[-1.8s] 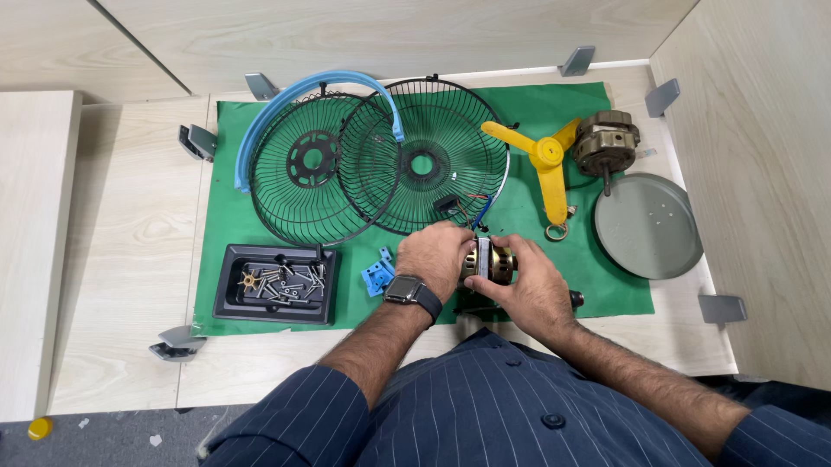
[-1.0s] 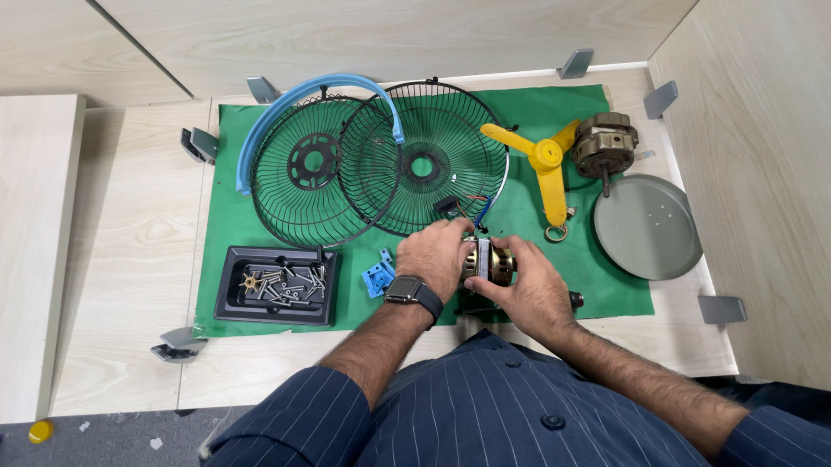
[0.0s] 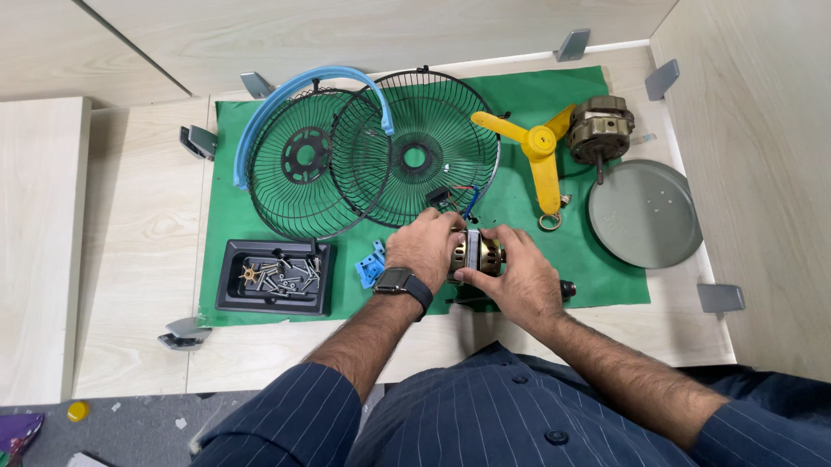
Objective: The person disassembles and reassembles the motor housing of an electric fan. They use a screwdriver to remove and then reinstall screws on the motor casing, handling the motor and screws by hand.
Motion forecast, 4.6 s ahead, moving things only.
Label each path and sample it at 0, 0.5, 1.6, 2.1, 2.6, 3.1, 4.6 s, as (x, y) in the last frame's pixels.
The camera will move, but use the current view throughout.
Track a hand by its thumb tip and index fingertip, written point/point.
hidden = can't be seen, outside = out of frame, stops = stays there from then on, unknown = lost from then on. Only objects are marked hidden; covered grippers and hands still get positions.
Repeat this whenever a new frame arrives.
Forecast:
screwdriver with red and black handle: (565, 289) (565, 289) (565, 289) (565, 289) (565, 289) (565, 289) (529, 286)
left hand: (461, 237)/(459, 225) (468, 235)/(460, 222) (468, 233)/(467, 220) (468, 236)/(464, 225) (470, 240)/(465, 233) (469, 241)/(464, 214) (493, 284)/(463, 219)
right hand: (456, 279)/(488, 236) (464, 279)/(495, 232) (464, 276)/(493, 232) (462, 278)/(492, 233) (465, 277)/(495, 234) (464, 278)/(494, 234) (530, 303)/(551, 257)

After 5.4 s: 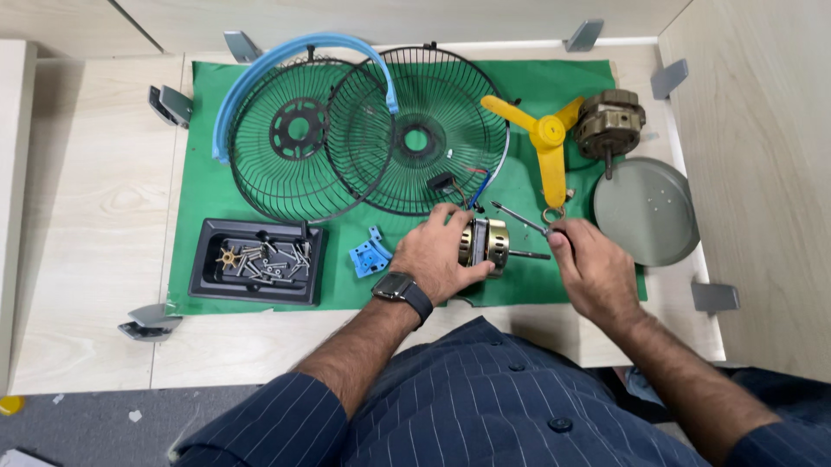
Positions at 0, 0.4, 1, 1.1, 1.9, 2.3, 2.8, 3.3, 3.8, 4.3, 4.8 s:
left hand: (489, 271)/(467, 213) (488, 266)/(466, 209) (485, 265)/(465, 209) (485, 266)/(465, 211) (484, 266)/(464, 209) (486, 269)/(468, 210) (496, 265)/(474, 212) (495, 250)/(470, 220) (491, 246)/(473, 214) stops

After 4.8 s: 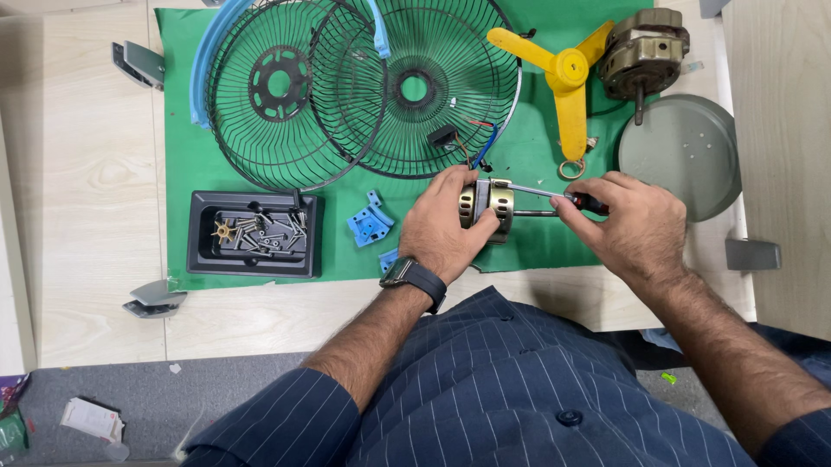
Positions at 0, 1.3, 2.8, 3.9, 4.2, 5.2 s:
screwdriver with red and black handle: (567, 197) (535, 184) (562, 194) (570, 195) (571, 181) (573, 176)
left hand: (489, 214)/(470, 175) (492, 216)/(471, 179) (493, 198)/(471, 184) (488, 196)/(473, 184) (489, 196)/(474, 180) (467, 246)/(469, 170)
right hand: (555, 206)/(575, 198) (507, 204)/(504, 189) (555, 201)/(572, 193) (570, 209)/(573, 182) (566, 203)/(569, 176) (575, 196)/(583, 174)

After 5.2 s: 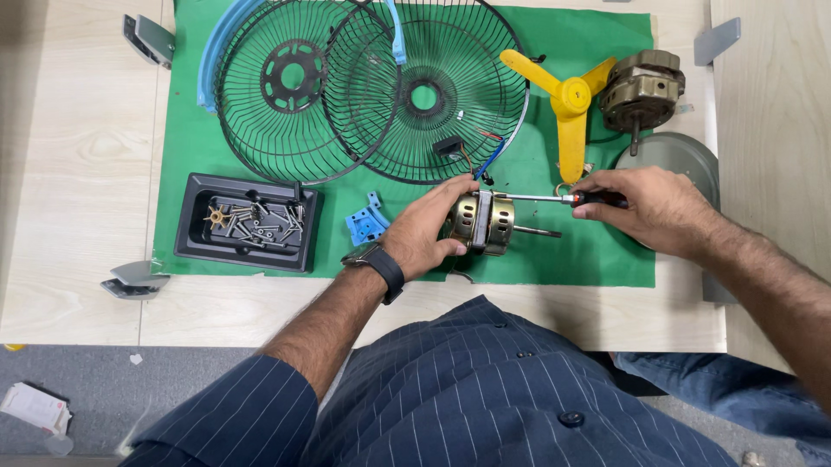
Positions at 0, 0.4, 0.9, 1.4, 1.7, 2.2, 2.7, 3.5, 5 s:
left hand: (467, 254)/(477, 181) (465, 257)/(471, 175) (464, 258)/(473, 189) (463, 255)/(472, 189) (460, 255)/(469, 190) (457, 255)/(466, 183) (460, 257)/(469, 190) (463, 251)/(466, 184) (455, 254)/(462, 189)
right hand: (574, 217)/(580, 198) (581, 205)/(583, 186) (587, 216)/(601, 198) (576, 230)/(596, 206) (580, 208)/(583, 193) (587, 205)/(591, 198) (587, 222)/(605, 201) (592, 219)/(603, 206) (586, 208)/(594, 202)

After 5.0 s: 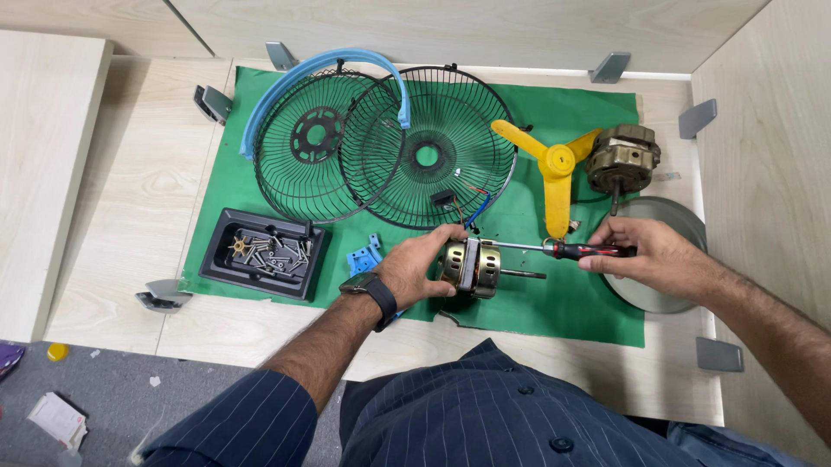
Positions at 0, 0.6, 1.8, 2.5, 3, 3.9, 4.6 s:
right hand: (583, 261)/(594, 258) (594, 264)/(593, 257) (598, 249)/(606, 251) (602, 253)/(606, 245) (591, 259)/(602, 246) (595, 257)/(604, 246) (601, 247)/(603, 249)

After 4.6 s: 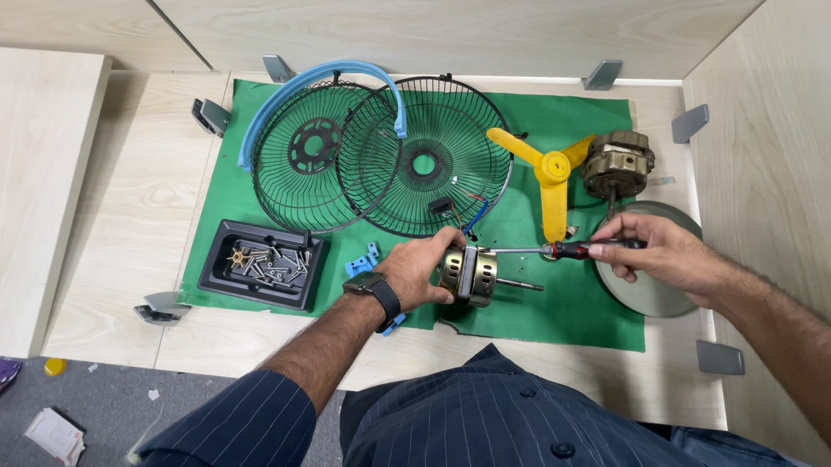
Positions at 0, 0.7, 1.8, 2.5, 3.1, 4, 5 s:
left hand: (452, 303)/(460, 244) (452, 300)/(460, 241) (456, 302)/(463, 244) (452, 306)/(458, 246) (448, 304)/(458, 238) (446, 303)/(455, 237) (471, 297)/(460, 236)
right hand: (595, 248)/(597, 250) (597, 250)/(591, 248) (585, 267)/(598, 256) (574, 277)/(592, 258) (562, 276)/(570, 251) (565, 272)/(557, 239) (561, 281)/(561, 246)

